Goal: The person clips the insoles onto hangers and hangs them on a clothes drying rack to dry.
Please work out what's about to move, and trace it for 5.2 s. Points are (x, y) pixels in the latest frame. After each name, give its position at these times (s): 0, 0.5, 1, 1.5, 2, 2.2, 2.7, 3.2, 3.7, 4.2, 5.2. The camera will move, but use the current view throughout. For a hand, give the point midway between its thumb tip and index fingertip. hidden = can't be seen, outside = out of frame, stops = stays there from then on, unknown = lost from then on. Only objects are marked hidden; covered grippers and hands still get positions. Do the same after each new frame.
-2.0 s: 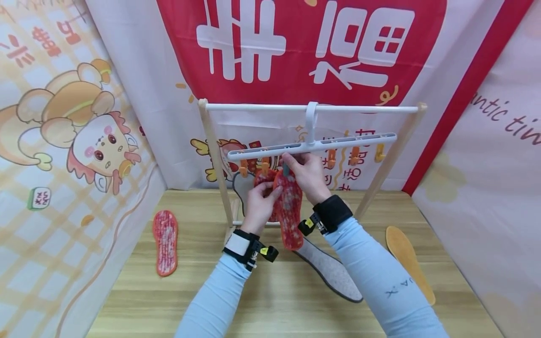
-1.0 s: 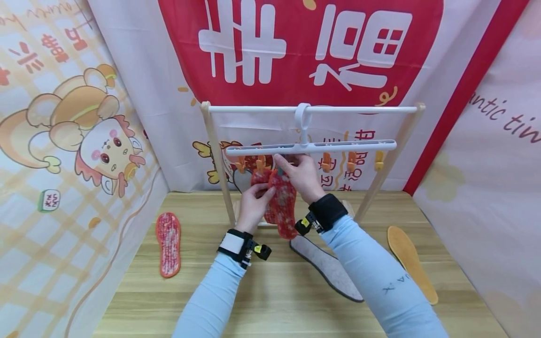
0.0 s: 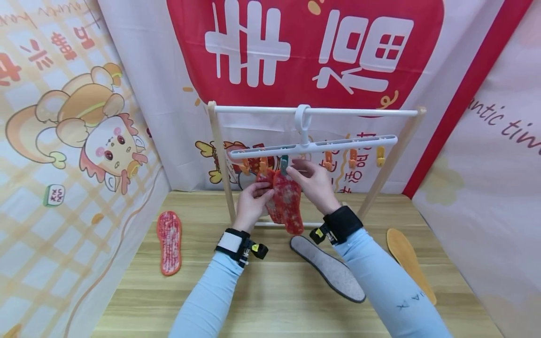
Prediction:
red patterned insole: (288, 201) (304, 189) stops
red patterned insole: (170, 243) (170, 243) (170, 243) (170, 243) (170, 243) (170, 243) (172, 240) (172, 236) (179, 232) (197, 229) (273, 237)
left hand: (268, 187) (262, 191) (240, 223) (205, 245) (171, 245) (164, 239) (164, 227) (163, 227) (169, 219) (188, 217) (264, 228)
right hand: (285, 165) (306, 183) (324, 218) (345, 244) (359, 257) (364, 258) (369, 260) (371, 260) (371, 259) (366, 255) (352, 227)

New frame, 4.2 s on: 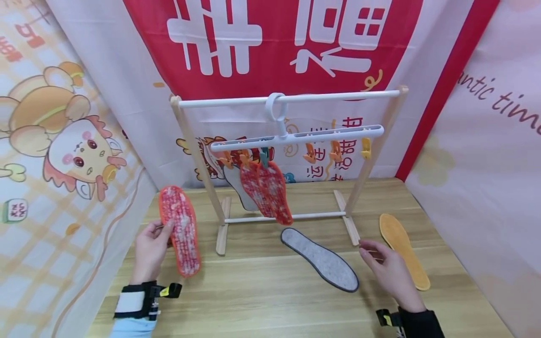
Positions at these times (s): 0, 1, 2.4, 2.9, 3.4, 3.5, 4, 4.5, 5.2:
red patterned insole: (181, 231) (258, 234) (289, 221) (297, 213) (297, 206) (296, 205) (297, 198) (298, 196) (299, 193)
left hand: (169, 219) (247, 226) (278, 214) (286, 205) (286, 200) (285, 200) (285, 194) (286, 191) (288, 189)
right hand: (355, 245) (338, 218) (297, 147) (299, 147) stops

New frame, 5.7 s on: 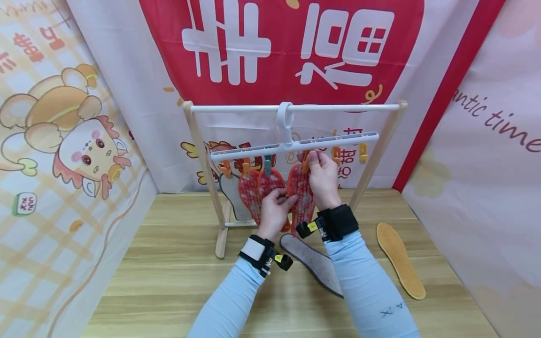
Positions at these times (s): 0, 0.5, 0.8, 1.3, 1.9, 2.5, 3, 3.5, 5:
left hand: (290, 193) (291, 193) (289, 192) (291, 193) (292, 195) (282, 205) (266, 226) (256, 250) (251, 277)
right hand: (304, 150) (303, 151) (300, 151) (304, 153) (305, 162) (322, 193) (354, 227) (388, 241) (387, 236)

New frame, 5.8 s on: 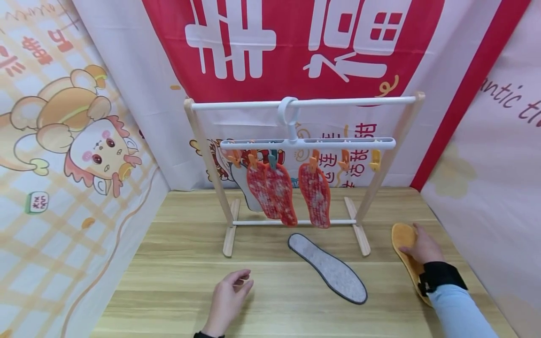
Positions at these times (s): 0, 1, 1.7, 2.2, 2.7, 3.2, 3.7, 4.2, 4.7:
yellow insole: (410, 260) (415, 256) (401, 257) (392, 256) (390, 252) (389, 244) (387, 240) (391, 239) (399, 239)
left hand: (247, 276) (246, 276) (254, 266) (267, 248) (285, 229) (304, 211) (318, 186) (330, 163) (341, 153)
right hand: (404, 236) (410, 234) (392, 233) (381, 231) (373, 226) (366, 221) (363, 217) (360, 215) (360, 213)

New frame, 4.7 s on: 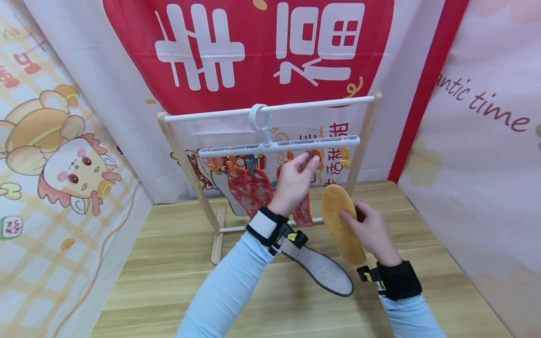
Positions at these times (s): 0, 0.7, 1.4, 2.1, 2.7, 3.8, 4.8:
yellow insole: (343, 223) (337, 218) (329, 215) (325, 208) (323, 209) (321, 207) (316, 200)
right hand: (337, 208) (331, 203) (326, 200) (323, 196) (321, 193) (319, 189) (316, 189)

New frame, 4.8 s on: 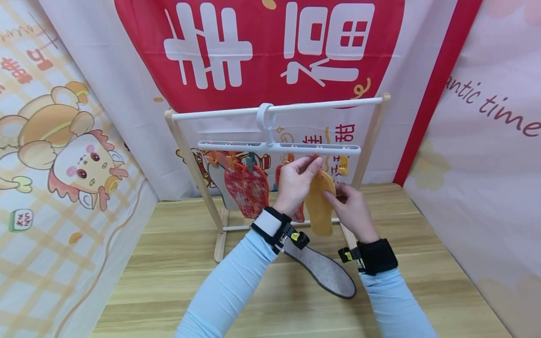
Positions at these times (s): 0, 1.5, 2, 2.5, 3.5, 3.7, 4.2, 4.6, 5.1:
yellow insole: (320, 201) (326, 190) stops
gray felt insole: (319, 266) (319, 266) (319, 266) (319, 266) (313, 263) (312, 263) (311, 264) (309, 264) (328, 259)
left hand: (317, 157) (289, 186) (257, 234) (220, 264) (199, 279) (198, 280) (201, 279) (206, 279) (212, 277)
right hand: (321, 190) (352, 241) (362, 265) (346, 280) (328, 279) (328, 278) (328, 282) (333, 278) (350, 268)

